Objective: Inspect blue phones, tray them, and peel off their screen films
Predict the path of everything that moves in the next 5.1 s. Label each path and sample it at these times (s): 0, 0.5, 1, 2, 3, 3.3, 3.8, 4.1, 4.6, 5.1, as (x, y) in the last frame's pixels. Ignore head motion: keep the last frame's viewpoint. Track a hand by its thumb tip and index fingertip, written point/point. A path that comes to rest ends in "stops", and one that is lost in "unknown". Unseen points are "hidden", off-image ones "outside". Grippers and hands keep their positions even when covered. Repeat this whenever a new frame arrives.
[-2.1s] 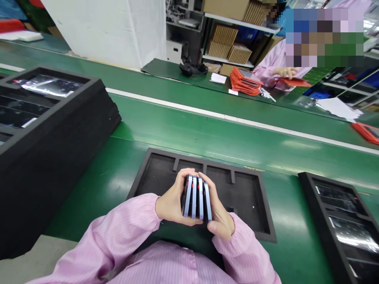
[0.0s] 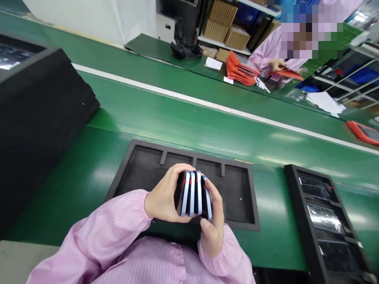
stack of blue phones: (194, 194) (197, 200) (199, 202) (200, 199) (202, 203) stops
left hand: (195, 215)/(195, 172) (194, 217)/(197, 176) (196, 219)/(199, 179) (198, 217)/(202, 178) (202, 216)/(203, 180) (202, 216)/(203, 180) (200, 216)/(201, 180) stops
right hand: (202, 218)/(207, 183) (211, 214)/(213, 184) unknown

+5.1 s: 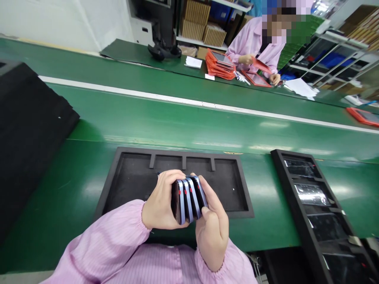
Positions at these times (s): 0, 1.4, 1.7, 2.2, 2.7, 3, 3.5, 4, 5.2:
stack of blue phones: (189, 200) (185, 198) (185, 197) (182, 201) (168, 192) (167, 184) (171, 185) (168, 182) (167, 185)
left hand: (189, 212)/(186, 179) (186, 215)/(184, 176) (185, 212)/(183, 175) (184, 218)/(183, 177) (173, 216)/(173, 191) (168, 198)/(172, 195) (160, 207)/(165, 171) (164, 156)/(162, 147) (160, 154)/(168, 151)
right hand: (203, 206)/(201, 180) (196, 206)/(199, 180) (207, 196)/(198, 177) (191, 201)/(190, 177) (172, 217)/(177, 182) (176, 216)/(175, 183) (171, 203)/(178, 177) (162, 163)/(168, 149) (175, 155)/(167, 150)

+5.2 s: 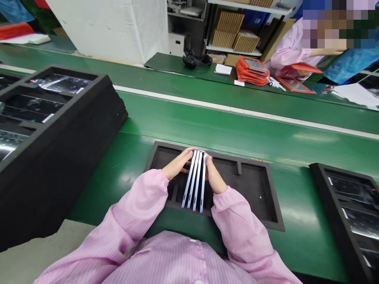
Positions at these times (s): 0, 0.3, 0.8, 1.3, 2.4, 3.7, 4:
stack of blue phones: (196, 181) (197, 182) (195, 182) (199, 195) (203, 181) (259, 191) (257, 194)
black foam tray: (211, 185) (211, 185) (211, 185) (211, 185) (211, 185) (211, 185) (204, 188)
left hand: (194, 151)/(199, 150) (200, 162)/(200, 152) (206, 168)/(197, 148) (199, 212)/(214, 183) (172, 197)/(176, 203) (150, 194)/(165, 191) (151, 174)/(144, 160)
right hand: (207, 154)/(197, 150) (192, 178)/(202, 149) (187, 182)/(203, 152) (187, 211)/(212, 170) (195, 181)/(199, 180) (253, 187)/(249, 187) (261, 191)/(257, 191)

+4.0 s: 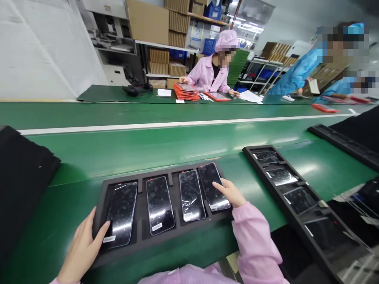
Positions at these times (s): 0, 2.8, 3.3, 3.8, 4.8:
stack of blue phones: (213, 187) (335, 241) hidden hidden hidden
black foam tray: (165, 206) (320, 202) (285, 182) hidden hidden
right hand: (213, 184)/(213, 184) (339, 254)/(343, 260) unknown

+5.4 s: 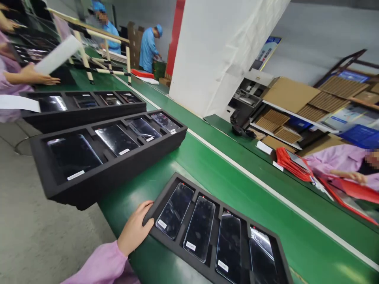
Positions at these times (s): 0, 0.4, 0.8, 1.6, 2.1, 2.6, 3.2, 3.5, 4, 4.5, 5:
clear screen film with red tab: (175, 210) (178, 211) (180, 217) (186, 215) (186, 217) (183, 210) (171, 214) (185, 211) (188, 218) (187, 219) (184, 203)
clear screen film with red tab: (200, 227) (203, 236) stops
clear screen film with red tab: (229, 246) (238, 242) stops
left hand: (152, 215)/(157, 205) (177, 178)/(175, 176) (192, 174)/(193, 177) (193, 178)/(195, 177) (185, 189)/(194, 180) (183, 187)/(194, 177) (184, 187)/(193, 178) (184, 188)/(192, 178) (170, 210)/(188, 190) (177, 200)/(189, 194) (185, 185)/(189, 185)

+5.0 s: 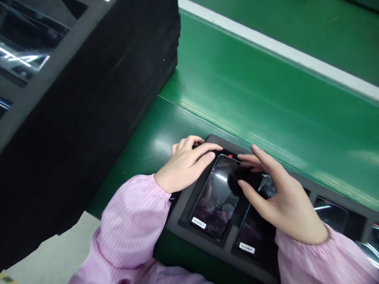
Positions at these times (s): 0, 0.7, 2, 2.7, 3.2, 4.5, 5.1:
clear screen film with red tab: (218, 195) (229, 213) stops
clear screen film with red tab: (259, 225) (262, 226) (274, 237) (262, 231) stops
clear screen film with red tab: (329, 216) (329, 216) (329, 216) (317, 262) (294, 249) (299, 253) (330, 275)
left hand: (212, 156)/(220, 148) (210, 160)/(213, 131) (207, 161)/(213, 133) (205, 160)/(206, 129) (199, 159)/(200, 129) stops
right hand: (247, 181)/(252, 146) (271, 198)/(276, 183) (292, 227)/(281, 219) (340, 224)/(323, 211) (322, 223)/(309, 212) (299, 214)/(297, 203) (361, 252)/(367, 267)

